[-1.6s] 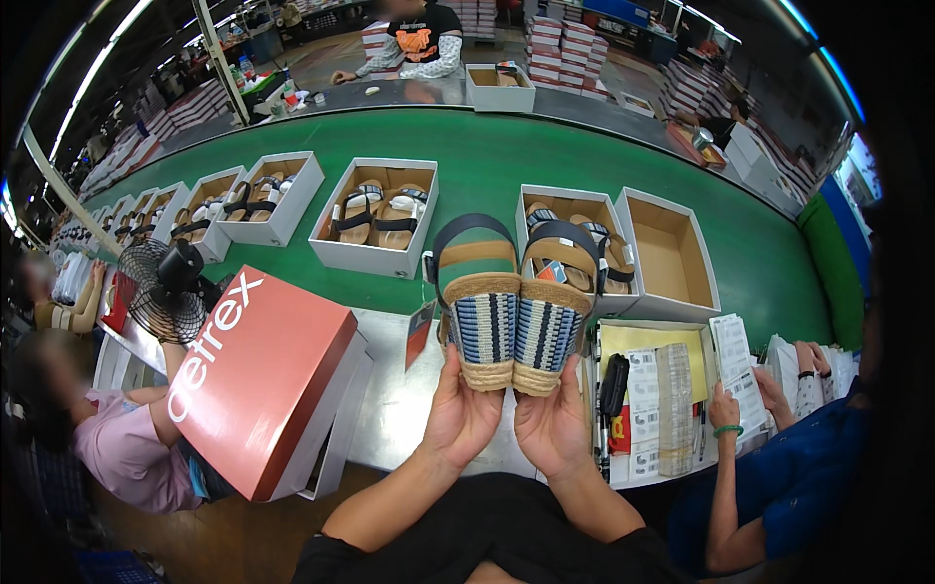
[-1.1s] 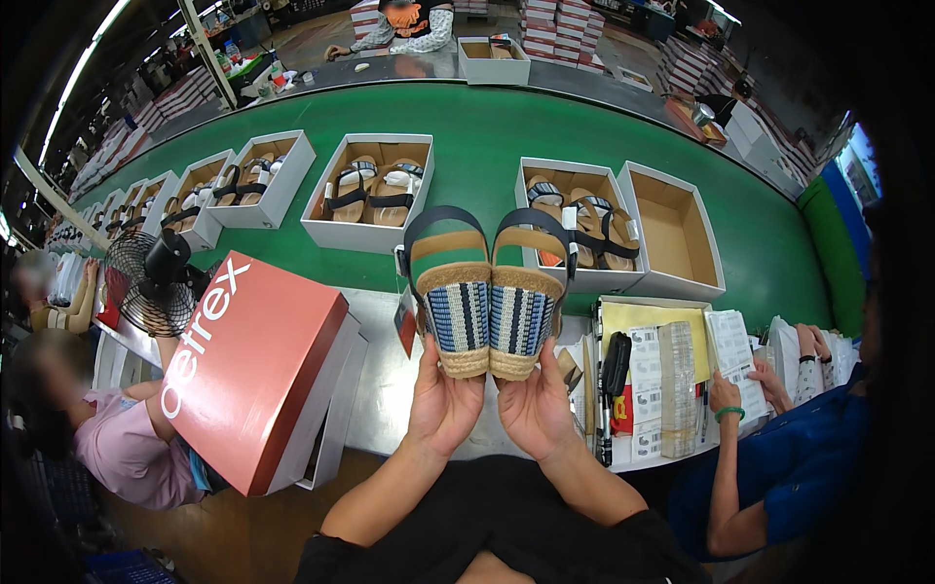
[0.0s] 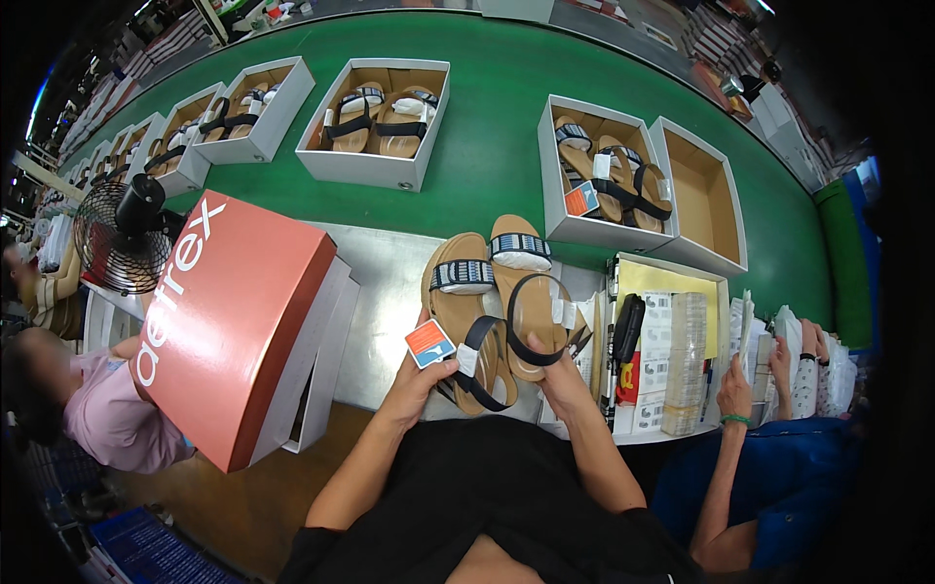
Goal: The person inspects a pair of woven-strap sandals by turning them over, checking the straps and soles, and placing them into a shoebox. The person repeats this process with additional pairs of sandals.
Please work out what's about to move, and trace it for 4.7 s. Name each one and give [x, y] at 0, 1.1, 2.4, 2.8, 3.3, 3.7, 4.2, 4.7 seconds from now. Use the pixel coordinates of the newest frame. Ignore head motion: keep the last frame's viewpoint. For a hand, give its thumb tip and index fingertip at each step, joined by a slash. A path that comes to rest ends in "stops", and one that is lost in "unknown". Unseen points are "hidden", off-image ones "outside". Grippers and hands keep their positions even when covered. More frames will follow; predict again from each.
woven-strap wedge sandal with orange tag: [465, 318] [425, 317] [432, 304] [464, 298] [519, 263] [682, 194] [700, 204] [698, 209]
woven-strap wedge sandal: [529, 296] [561, 312] [518, 282] [509, 262] [561, 268] [743, 247] [729, 220] [724, 223]
woven-strap wedge sandal with orange tag: [579, 168] [579, 168] [579, 168] [579, 168] [579, 168] [579, 168] [579, 168] [592, 143]
left hand: [446, 356]/[440, 320] [373, 340]/[455, 325] [444, 371]/[409, 325] [480, 382]/[469, 342] [437, 353]/[428, 321] [432, 354]/[427, 326] [436, 360]/[432, 336] [437, 357]/[432, 336]
right hand: [533, 339]/[521, 327] [603, 343]/[524, 347] [544, 341]/[537, 326] [523, 351]/[536, 324] [571, 291]/[564, 301] [707, 264]/[681, 258] [725, 225]/[727, 234] [614, 173]/[629, 189]

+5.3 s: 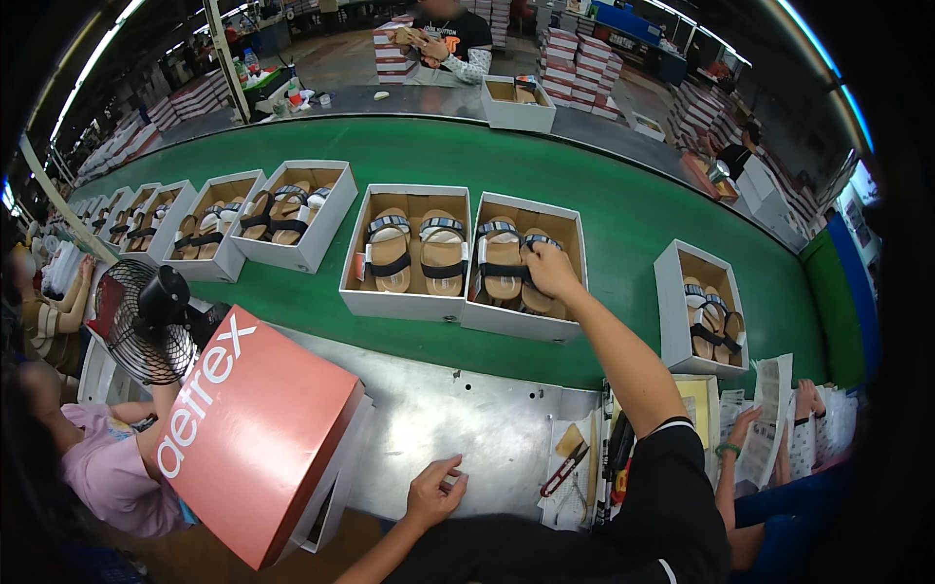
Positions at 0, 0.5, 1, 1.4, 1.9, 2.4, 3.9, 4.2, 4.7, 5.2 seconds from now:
woven-strap wedge sandal with orange tag: [500, 263] [507, 324] [458, 442] [456, 440] [437, 428] [453, 437] [434, 445] [431, 449] [463, 471] [459, 473]
woven-strap wedge sandal: [542, 274] [565, 320] [515, 447] [511, 431] [553, 424] [566, 419] [542, 436] [505, 440] [512, 505] [512, 505]
open white shoebox: [526, 267] [531, 290] stops
left hand: [464, 476]/[461, 457] [488, 459]/[487, 426] [455, 524]/[450, 496] [455, 473]/[451, 457] [439, 480]/[419, 447] [452, 486]/[440, 455] [398, 486]/[444, 460] [392, 481]/[453, 458] [394, 483]/[471, 474] [396, 484]/[467, 479]
right hand: [528, 254]/[528, 258] [572, 345]/[569, 319] [555, 481]/[559, 457] [518, 461]/[520, 453] [546, 472]/[579, 438] [562, 477]/[599, 442] [561, 479]/[524, 461] [505, 481]/[507, 459] [492, 466]/[537, 370] [491, 474]/[531, 380]

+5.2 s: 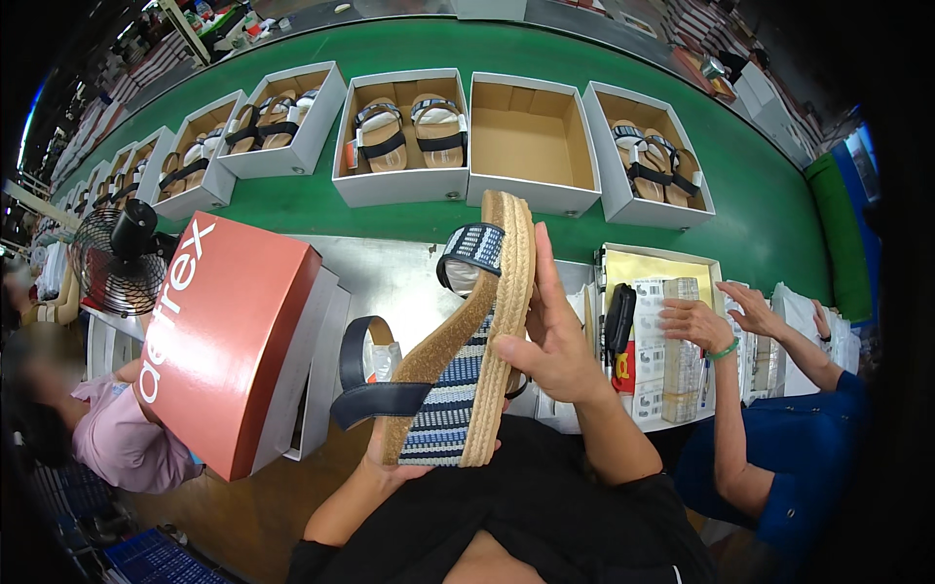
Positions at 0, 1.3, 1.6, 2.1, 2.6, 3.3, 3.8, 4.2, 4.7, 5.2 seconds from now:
woven-strap wedge sandal with orange tag: [457, 339] [398, 318] [402, 323] [352, 331] [352, 331] [390, 316] [379, 354] [377, 380] [348, 355] [333, 347]
woven-strap wedge sandal: [520, 377] [488, 304] [535, 300] [483, 342] [502, 319] [464, 306] [521, 343] [529, 365] [492, 336] [496, 332]
left hand: [388, 364]/[472, 359] [378, 362]/[408, 341] [417, 393]/[402, 352] [448, 343]/[388, 242] [359, 319]/[340, 272] [399, 321]/[381, 299] [395, 330]/[426, 304] [387, 371]/[428, 354] [377, 350]/[336, 293] [366, 338]/[330, 290]
right hand: [496, 337]/[533, 228] [483, 350]/[507, 319] [568, 335]/[530, 318] [545, 350]/[480, 333] [555, 351]/[503, 334] [483, 308]/[474, 291] [511, 328]/[465, 327] [500, 360]/[473, 350] [508, 333]/[523, 274] [502, 337]/[528, 277]

